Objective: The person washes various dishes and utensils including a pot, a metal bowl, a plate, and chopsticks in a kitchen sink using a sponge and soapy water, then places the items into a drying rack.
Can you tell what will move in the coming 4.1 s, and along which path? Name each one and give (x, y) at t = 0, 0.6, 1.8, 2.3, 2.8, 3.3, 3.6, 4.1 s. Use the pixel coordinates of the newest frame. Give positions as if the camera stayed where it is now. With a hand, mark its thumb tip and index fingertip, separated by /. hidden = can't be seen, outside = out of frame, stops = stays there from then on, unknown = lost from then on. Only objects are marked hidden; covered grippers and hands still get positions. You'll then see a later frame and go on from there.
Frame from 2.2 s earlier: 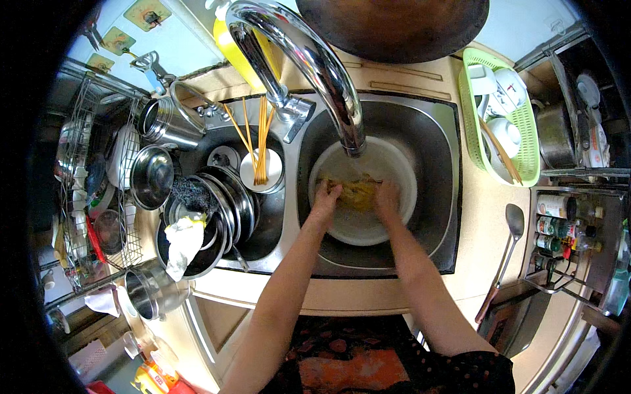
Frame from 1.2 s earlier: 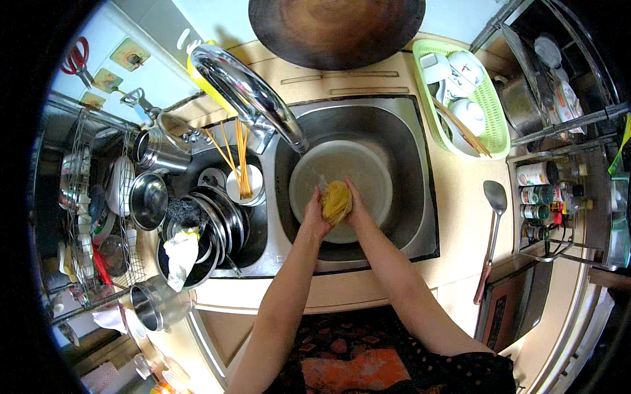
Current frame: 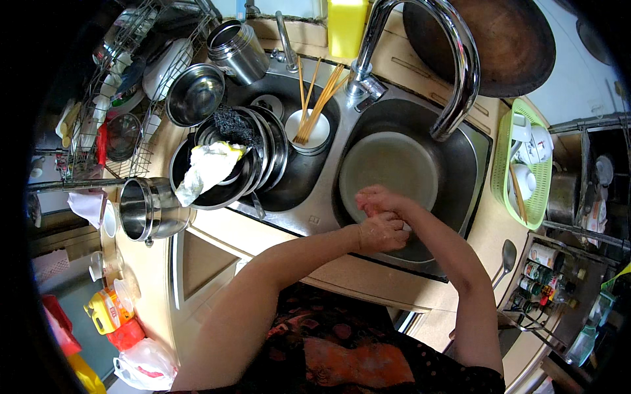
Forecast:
yellow dishcloth: (380, 212) (377, 199) (386, 253) (473, 203) (435, 128) (343, 139) (383, 94) (312, 163)
left hand: (392, 242)/(394, 241) (381, 231)/(390, 227) (311, 229)/(316, 209) (330, 195)/(328, 164) (329, 199)/(328, 164) (334, 200)/(331, 164) (336, 200)/(332, 163) (334, 205)/(332, 175)
right hand: (357, 198)/(363, 208) (385, 170)/(375, 176) (375, 274)/(378, 262) (461, 216)/(475, 205) (408, 99)/(415, 91) (356, 144)/(354, 135) (387, 102)/(389, 94) (325, 163)/(325, 153)

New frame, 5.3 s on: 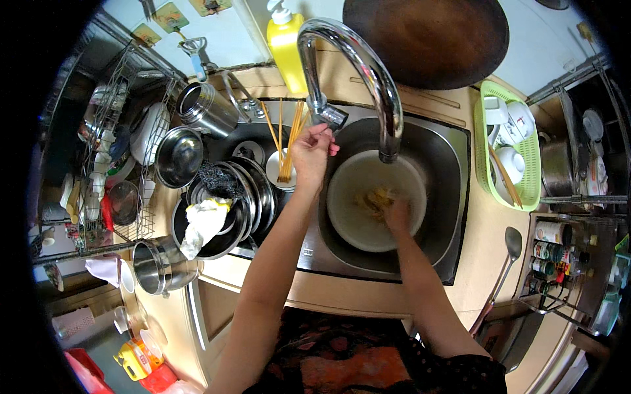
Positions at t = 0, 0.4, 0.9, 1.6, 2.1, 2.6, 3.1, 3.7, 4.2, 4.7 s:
yellow dishcloth: (376, 202) (373, 201) (370, 201) (382, 190) (393, 198) (410, 211) (441, 235) (475, 248) (432, 180) (439, 225)
white plastic basin: (377, 200) (377, 200) (377, 200) (367, 194) (383, 213) (405, 199) (405, 213) (390, 210) (388, 213) (370, 201)
left hand: (328, 133)/(326, 128) (355, 191)/(354, 196) (352, 196)/(360, 199) (337, 202)/(324, 195) (341, 191)/(338, 183) (371, 190)/(371, 167) (368, 203)/(364, 189) (382, 192)/(382, 185) (370, 186)/(371, 193) (326, 175)/(333, 175)
right hand: (388, 210)/(389, 202) (373, 201)/(381, 197) (352, 191)/(354, 193) (366, 197)/(366, 182) (344, 185)/(347, 171) (358, 214)/(367, 196) (380, 213)/(388, 195) (382, 227)/(390, 206) (396, 152)/(390, 144) (428, 216)/(416, 207)

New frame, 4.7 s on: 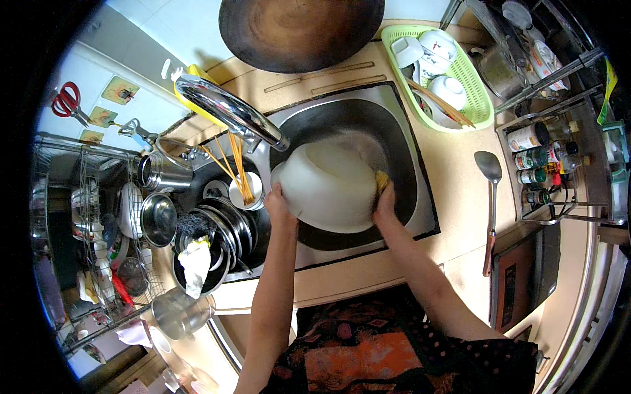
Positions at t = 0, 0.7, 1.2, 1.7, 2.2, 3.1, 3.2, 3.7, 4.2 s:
yellow dishcloth: (382, 181) (301, 163) (349, 185) (349, 205) (348, 225) (344, 205) stops
white plastic basin: (326, 187) (321, 199) (312, 190) (317, 194) (335, 174) (340, 182) stops
left hand: (278, 182)/(285, 180) (289, 186)/(294, 190) (276, 184)/(280, 194) (284, 186)/(285, 196) (343, 184)/(339, 181) (258, 147)/(248, 141) (257, 144)/(248, 138) (294, 160)/(278, 145) (302, 169)/(312, 162)
right hand: (390, 177)/(377, 174) (300, 170)/(296, 153) (340, 194)/(349, 186) (320, 140)/(322, 141) (359, 183)/(342, 185) (351, 197)/(348, 200) (349, 197)/(344, 198) (340, 181)/(334, 180) (317, 161)/(315, 159)

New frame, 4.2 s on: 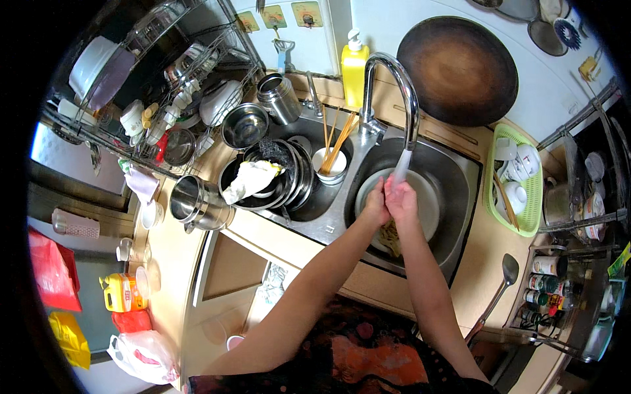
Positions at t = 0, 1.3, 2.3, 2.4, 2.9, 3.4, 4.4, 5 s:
tall steel pot: (200, 204) (200, 204) (262, 232) (314, 238) (470, 299) (466, 303) stops
black inner pot: (254, 181) (254, 181) hidden hidden (265, 179) (265, 182) (267, 192) (318, 211)
small steel bowl: hidden hidden hidden hidden hidden (281, 162) (284, 175) (330, 191)
white and yellow sponge cloth: (250, 179) (250, 179) (250, 179) (250, 179) (250, 179) (250, 179) (251, 204) (297, 220)
steel wool scrubber: (271, 152) (271, 152) (271, 152) (271, 152) (271, 152) (271, 152) (271, 152) (319, 195)
left hand: (385, 178)/(395, 179) (199, 168)/(212, 149) (243, 198)/(250, 187) (275, 195)/(284, 183) (241, 174)/(226, 155) (239, 193)/(242, 194) (248, 208)/(250, 198) (296, 217)/(306, 204)
right hand: (399, 182)/(398, 179) (298, 185)/(307, 175) (294, 247)/(299, 210) (345, 273)/(356, 239) (474, 325)/(479, 318) (427, 267)/(438, 258) (267, 208)/(260, 192) (318, 228)/(316, 213)

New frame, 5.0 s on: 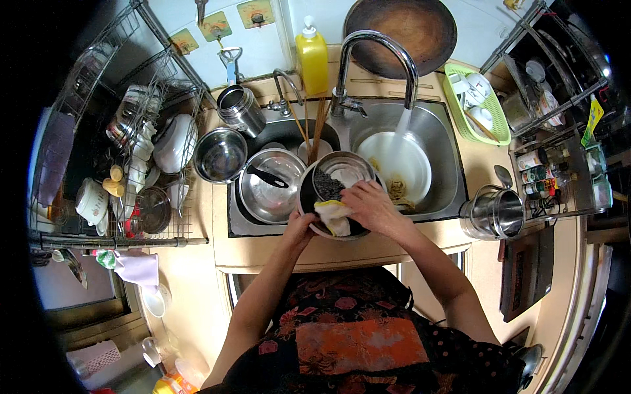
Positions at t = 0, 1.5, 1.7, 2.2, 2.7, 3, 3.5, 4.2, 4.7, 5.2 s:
chrome gooseneck faucet: (381, 39) (367, 46) (335, 57) (315, 44) stops
black inner pot: (340, 200) (391, 170) stops
small steel bowl: (343, 176) (401, 153) (401, 153) (401, 153) (401, 153) (401, 153) (401, 153) hidden hidden hidden
white and yellow sponge cloth: (333, 216) (390, 177) (385, 166) (330, 152) (301, 153) (302, 168) (280, 193) (300, 173) (284, 172) (288, 179)
steel wool scrubber: (328, 186) hidden hidden hidden hidden (293, 163) (289, 170) (285, 178) (277, 177) (259, 180)
steel saucepan with black handle: (220, 155) (220, 155) (220, 155) (220, 155) (220, 155) (212, 158) (301, 156) (409, 133) (392, 128) (392, 128)
left hand: (318, 217)/(319, 201) (406, 115)/(397, 111) (335, 119)/(327, 117) (291, 151)/(286, 157) (270, 186)/(254, 185) (250, 194)/(254, 198) (303, 216)/(308, 221) (297, 195)/(273, 169) (280, 190)/(259, 169) (294, 181)/(283, 169)
right hand: (351, 214)/(346, 201) (392, 176)/(399, 174) (388, 167)/(396, 165) (331, 150)/(342, 144) (298, 167)/(306, 157) (293, 199)/(289, 187) (306, 198)/(299, 200) (408, 158)/(410, 156) (295, 188)/(306, 164) (303, 188)/(306, 170)

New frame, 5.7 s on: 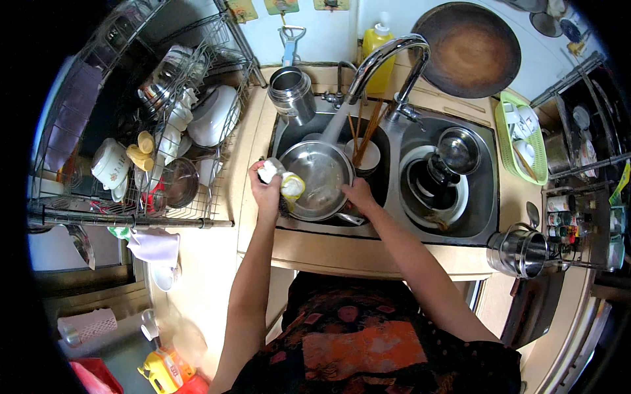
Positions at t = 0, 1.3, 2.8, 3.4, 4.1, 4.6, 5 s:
white and yellow sponge cloth: (281, 179) (324, 161) (336, 186) (338, 173) (335, 185) stops
steel wool scrubber: (279, 169) (315, 184) (341, 163) (473, 142) (468, 158) stops
shallow steel plate: (315, 180) (470, 148) stops
bunch of wooden chopsticks: (364, 133) (364, 133) (364, 133) (364, 133) (365, 127) (349, 138) (341, 140)
left hand: (278, 175)/(265, 162) (318, 156)/(308, 148) (339, 119)/(337, 118) (337, 177)/(335, 158) (331, 189)/(331, 174) (339, 139)/(336, 135) (326, 127)/(341, 126)
right hand: (343, 187)/(346, 188) (471, 169)/(468, 173) (338, 139)/(344, 125) (473, 144)/(483, 134) (356, 143)/(378, 140) (350, 141)/(356, 139) (340, 132)/(344, 120)

